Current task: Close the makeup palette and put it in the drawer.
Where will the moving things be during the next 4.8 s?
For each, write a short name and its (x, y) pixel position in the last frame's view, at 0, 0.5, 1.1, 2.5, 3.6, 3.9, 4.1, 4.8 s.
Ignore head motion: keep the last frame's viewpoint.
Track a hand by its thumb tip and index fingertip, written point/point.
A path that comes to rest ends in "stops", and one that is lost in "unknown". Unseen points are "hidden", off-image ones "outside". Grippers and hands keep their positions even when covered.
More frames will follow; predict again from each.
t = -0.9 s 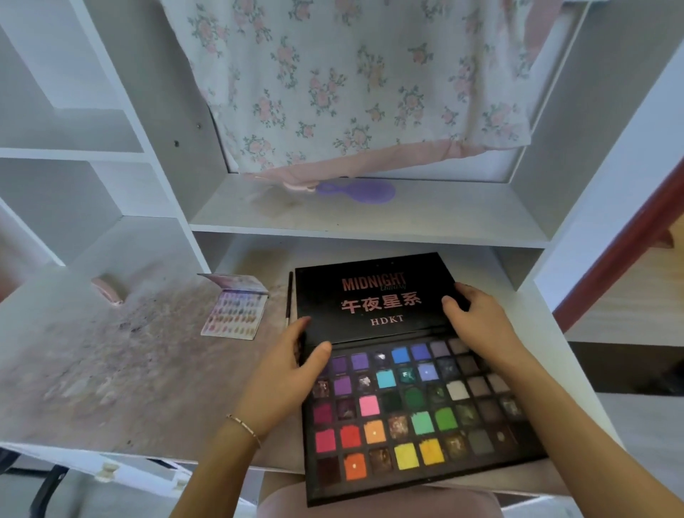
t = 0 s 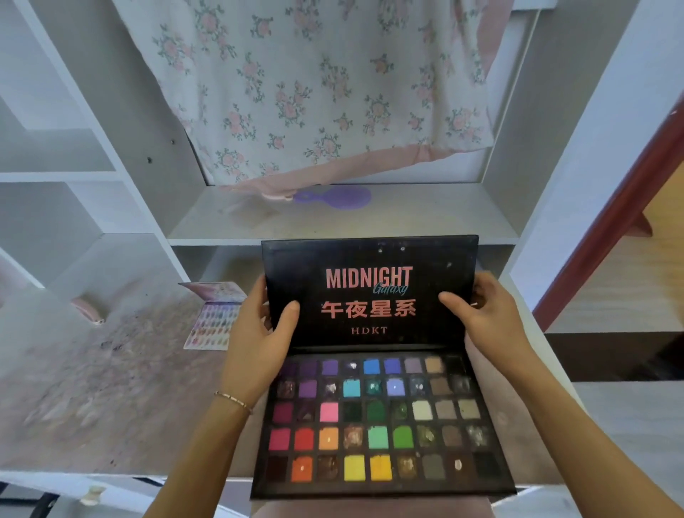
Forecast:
large black makeup palette: (376, 379) (386, 380) (386, 376) (380, 338) stops
white desk drawer: hidden (346, 488) (346, 488) (343, 482) outside outside outside outside
left hand: (300, 298)/(292, 273) (265, 328)/(280, 316) (325, 424)/(320, 393) (286, 471)/(283, 438) outside/(288, 502) outside outside (290, 460)/(290, 426)
right hand: (440, 288)/(452, 275) (478, 310)/(472, 302) (412, 426)/(410, 374) (327, 474)/outside outside/(379, 508) outside outside (349, 421)/(348, 368)

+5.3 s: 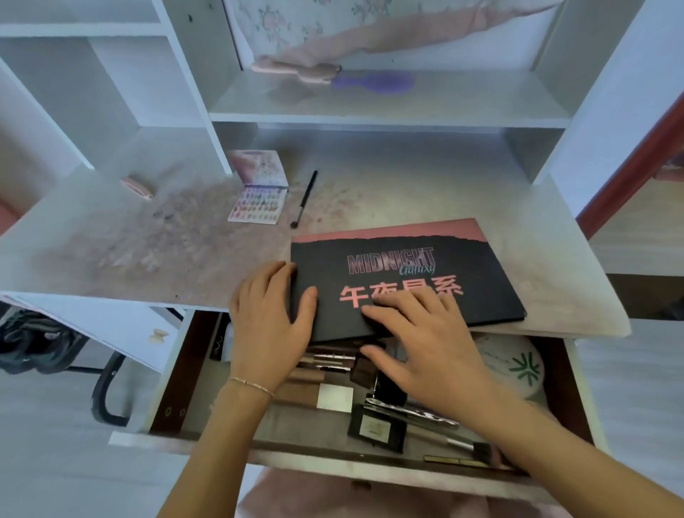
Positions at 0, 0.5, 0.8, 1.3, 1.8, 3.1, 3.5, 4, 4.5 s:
large black makeup palette: (401, 278) (400, 301) (382, 311) (307, 335) (242, 388) (326, 377) (324, 396) (324, 396) hidden
white desk drawer: (366, 461) (366, 461) (366, 461) (366, 461) (366, 461) (366, 461) (363, 449) (357, 414) (365, 352)
left hand: (312, 288)/(295, 264) (289, 309)/(301, 317) (267, 314)/(282, 324) (182, 345)/(198, 329) (68, 359)/(93, 340) (277, 370)/(265, 340) (270, 410)/(264, 387) (254, 364)/(260, 336) (302, 346)/(295, 306)
right hand: (358, 349)/(365, 313) (377, 349)/(373, 306) (331, 380)/(325, 327) (351, 304)/(347, 265) (248, 302)/(242, 267) (328, 398)/(315, 365) (348, 471)/(335, 436) (368, 411)/(363, 396) (388, 379)/(363, 355)

